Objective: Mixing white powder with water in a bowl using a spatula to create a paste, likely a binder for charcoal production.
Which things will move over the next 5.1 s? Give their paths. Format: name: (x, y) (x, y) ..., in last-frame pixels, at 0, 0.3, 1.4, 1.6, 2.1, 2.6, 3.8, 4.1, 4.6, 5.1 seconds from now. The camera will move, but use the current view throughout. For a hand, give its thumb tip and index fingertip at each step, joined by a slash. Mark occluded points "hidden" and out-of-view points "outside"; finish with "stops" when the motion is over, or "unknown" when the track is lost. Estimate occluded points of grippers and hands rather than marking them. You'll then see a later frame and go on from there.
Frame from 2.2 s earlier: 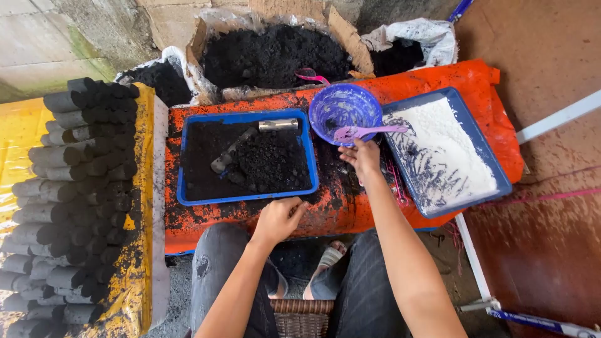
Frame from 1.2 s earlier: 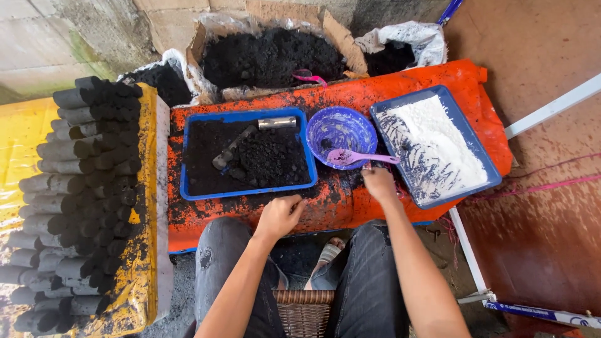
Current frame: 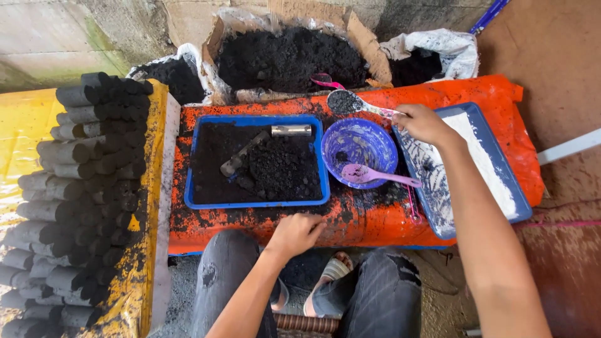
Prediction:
lilac plastic spatula: (377, 176) (377, 176) (377, 176) (377, 176) (377, 176) (377, 176) (421, 171) (501, 179) (463, 140) (440, 143)
white patterned spoon caked with charcoal: (364, 107) (358, 110) (351, 114) stops
left hand: (323, 224)/(319, 228) (329, 226)/(324, 229) (333, 226)/(328, 229) (331, 233)/(326, 234) (338, 234)/(336, 233) (360, 192)/(356, 198) (355, 180)/(348, 178) stops
right hand: (394, 118)/(394, 128) (388, 111)/(388, 109) (465, 186)/(471, 190) (502, 252)/(508, 250) outside unknown

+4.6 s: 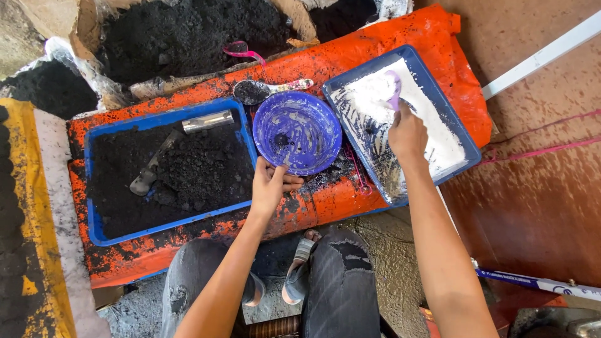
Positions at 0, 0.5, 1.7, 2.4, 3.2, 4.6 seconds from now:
lilac plastic spatula: (395, 98) (373, 106) (388, 114) (374, 119) (366, 107) (389, 159)
left hand: (284, 167)/(277, 167) (284, 167)/(277, 166) (285, 166)/(278, 166) (285, 166)/(278, 166) (284, 167)/(278, 166) (377, 159)/(363, 157)
right hand: (396, 116)/(398, 107) (383, 119)/(378, 111) (405, 129)/(393, 118) (393, 127)/(384, 117) (384, 114)/(374, 107) (421, 164)/(400, 156)

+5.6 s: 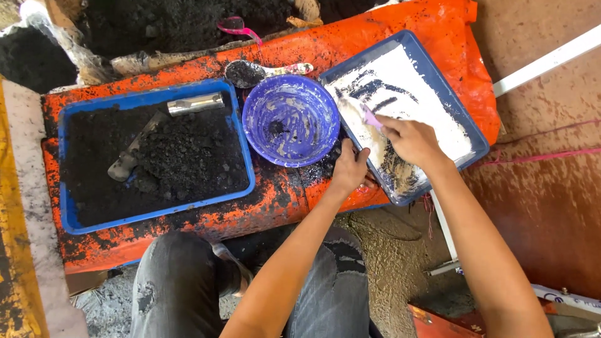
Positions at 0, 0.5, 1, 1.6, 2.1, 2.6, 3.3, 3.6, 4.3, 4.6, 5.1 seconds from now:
lilac plastic spatula: (371, 119) (365, 96) (380, 139) (387, 114) (384, 95) (369, 114) (404, 120) (395, 143) (393, 110) (380, 126) (387, 131)
left hand: (377, 150)/(366, 153) (364, 149)/(359, 150) (370, 149)/(362, 151) (366, 149)/(359, 150) (366, 148)/(361, 150) (366, 149)/(360, 150) (365, 150)/(358, 151) (365, 148)/(358, 149) (367, 150)/(359, 153) (375, 152)/(364, 154) (374, 153)/(363, 153)
right hand: (387, 127)/(377, 119) (371, 107)/(364, 101) (401, 146)/(385, 134) (400, 121)/(390, 114) (393, 108)/(384, 100) (384, 124)/(373, 115) (417, 134)/(406, 123) (414, 149)/(402, 138) (404, 124)/(396, 114) (395, 136)/(386, 126) (407, 140)/(390, 129)

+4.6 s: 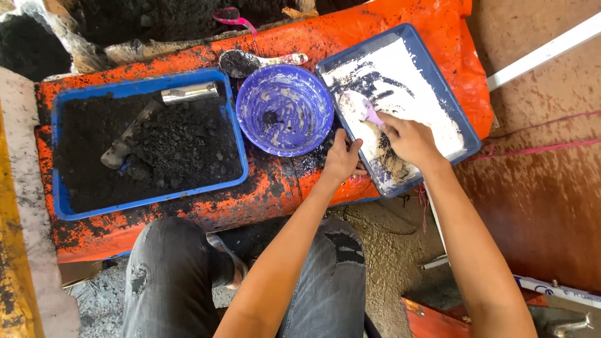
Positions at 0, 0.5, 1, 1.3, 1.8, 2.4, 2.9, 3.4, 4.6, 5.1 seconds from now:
lilac plastic spatula: (373, 116) (379, 121) (402, 125) (392, 156) (404, 184) (414, 172) (415, 160) (343, 100) (385, 143) (390, 121)
left hand: (367, 141)/(356, 143) (366, 142)/(355, 143) (365, 156)/(354, 149) (363, 162)/(355, 151) (363, 164)/(356, 155) (363, 163)/(356, 157) (362, 164)/(357, 160) (359, 173)/(365, 172) (362, 169)/(347, 145) (365, 171)/(347, 144)
right hand: (387, 126)/(378, 116) (399, 130)/(382, 119) (414, 136)/(404, 126) (406, 167)/(394, 154) (424, 192)/(412, 185) (418, 158)/(423, 170) (428, 153)/(427, 166) (357, 106)/(349, 109) (414, 149)/(392, 145) (412, 141)/(395, 129)

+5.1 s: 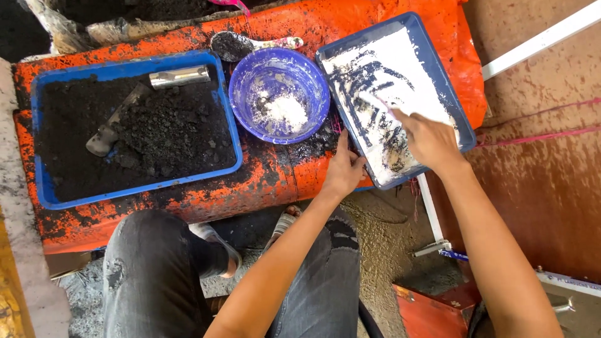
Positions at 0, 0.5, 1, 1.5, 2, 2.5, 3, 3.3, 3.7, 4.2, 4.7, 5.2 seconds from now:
lilac plastic spatula: (389, 111) (378, 103) (384, 144) (394, 116) (390, 152) (389, 114) (393, 149) (405, 161) (409, 138) (409, 144) (405, 163) (403, 160)
left hand: (363, 161)/(345, 134) (362, 160)/(345, 134) (362, 161)/(345, 133) (361, 161)/(344, 134) (361, 161)/(343, 134) (362, 160)/(343, 133) (360, 160)/(342, 133) (360, 160)/(344, 134) (369, 178)/(364, 167) (367, 174)/(361, 163) (364, 169)/(359, 159) (364, 167)/(357, 159)
right hand: (410, 132)/(394, 119) (393, 119)/(381, 105) (402, 158)/(388, 145) (413, 128)/(399, 123) (410, 160)/(395, 148) (405, 122)/(390, 112) (413, 156)/(395, 147) (428, 168)/(406, 161) (428, 145)/(410, 140) (434, 152)/(415, 145) (424, 165)/(408, 162) (418, 153)/(409, 158)

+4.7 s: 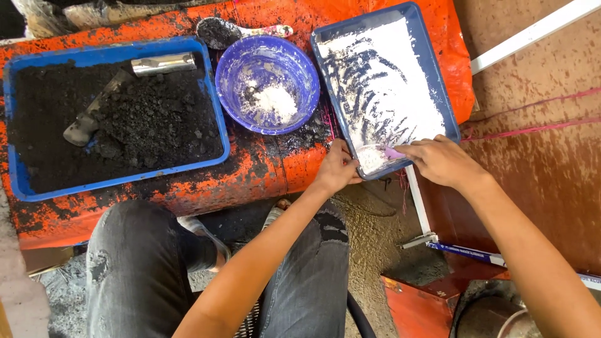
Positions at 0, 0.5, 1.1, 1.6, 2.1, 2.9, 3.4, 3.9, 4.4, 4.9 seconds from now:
lilac plastic spatula: (394, 153) (393, 150) (391, 150) (392, 110) (297, 83) (392, 157) (398, 144) (403, 155) (412, 136) (395, 141)
left hand: (354, 160)/(348, 150) (353, 158)/(347, 149) (353, 156)/(345, 148) (333, 157)/(341, 150) (332, 164)/(343, 163) (354, 160)/(348, 150) stops
right hand: (413, 154)/(397, 152) (407, 143)/(399, 148) (402, 140)/(399, 150) (403, 103)/(398, 110) (312, 91)/(309, 89) (419, 160)/(396, 151) (424, 152)/(405, 137) (428, 165)/(408, 148) (434, 138)/(418, 135) (408, 133)/(403, 136)

